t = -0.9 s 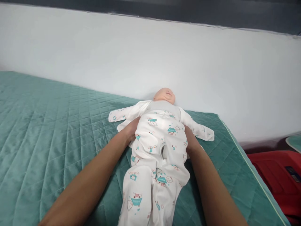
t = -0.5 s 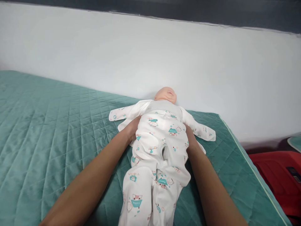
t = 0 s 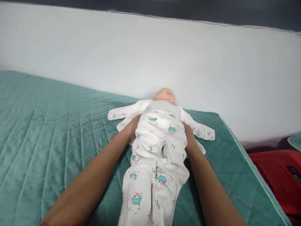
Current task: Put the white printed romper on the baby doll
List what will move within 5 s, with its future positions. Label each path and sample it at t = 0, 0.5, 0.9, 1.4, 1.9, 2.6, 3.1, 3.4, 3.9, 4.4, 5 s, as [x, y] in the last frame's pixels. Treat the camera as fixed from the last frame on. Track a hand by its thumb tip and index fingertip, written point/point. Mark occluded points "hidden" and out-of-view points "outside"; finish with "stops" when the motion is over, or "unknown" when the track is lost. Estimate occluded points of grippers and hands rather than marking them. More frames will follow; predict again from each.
white printed romper: [156, 159] [156, 157] [157, 158] [156, 160] [155, 154] [156, 153] [154, 147] [155, 148] [154, 148] [154, 156] [154, 156]
left hand: [151, 120]/[152, 121] [147, 121]/[149, 124] [148, 113]/[149, 115] [154, 121]/[152, 121] [153, 107]/[151, 109] [151, 110]/[147, 113] [148, 104]/[147, 105] [149, 106]/[154, 104] [146, 115]/[151, 107] [130, 179]/[140, 168] [152, 210]/[154, 206]
right hand: [170, 127]/[169, 125] [175, 127]/[172, 125] [179, 120]/[178, 119] [170, 125]/[175, 127] [169, 111]/[173, 117] [173, 113]/[173, 119] [174, 111]/[176, 116] [174, 112]/[174, 111] [176, 118]/[171, 112] [175, 194]/[174, 173] [158, 223]/[160, 213]

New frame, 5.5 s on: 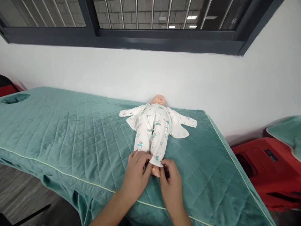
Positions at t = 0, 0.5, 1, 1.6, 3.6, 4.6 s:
white printed romper: [153, 131] [155, 135] [155, 135] [153, 132] [156, 135] [155, 138]
left hand: [152, 160]/[153, 163] [150, 172]/[155, 173] [148, 179]/[156, 178] [133, 160]/[134, 158] [148, 135]/[149, 132] [131, 131]/[136, 128]
right hand: [161, 165]/[160, 164] [171, 179]/[169, 178] [170, 186]/[168, 181] [146, 164]/[141, 159] [172, 140]/[164, 135] [173, 146]/[169, 148]

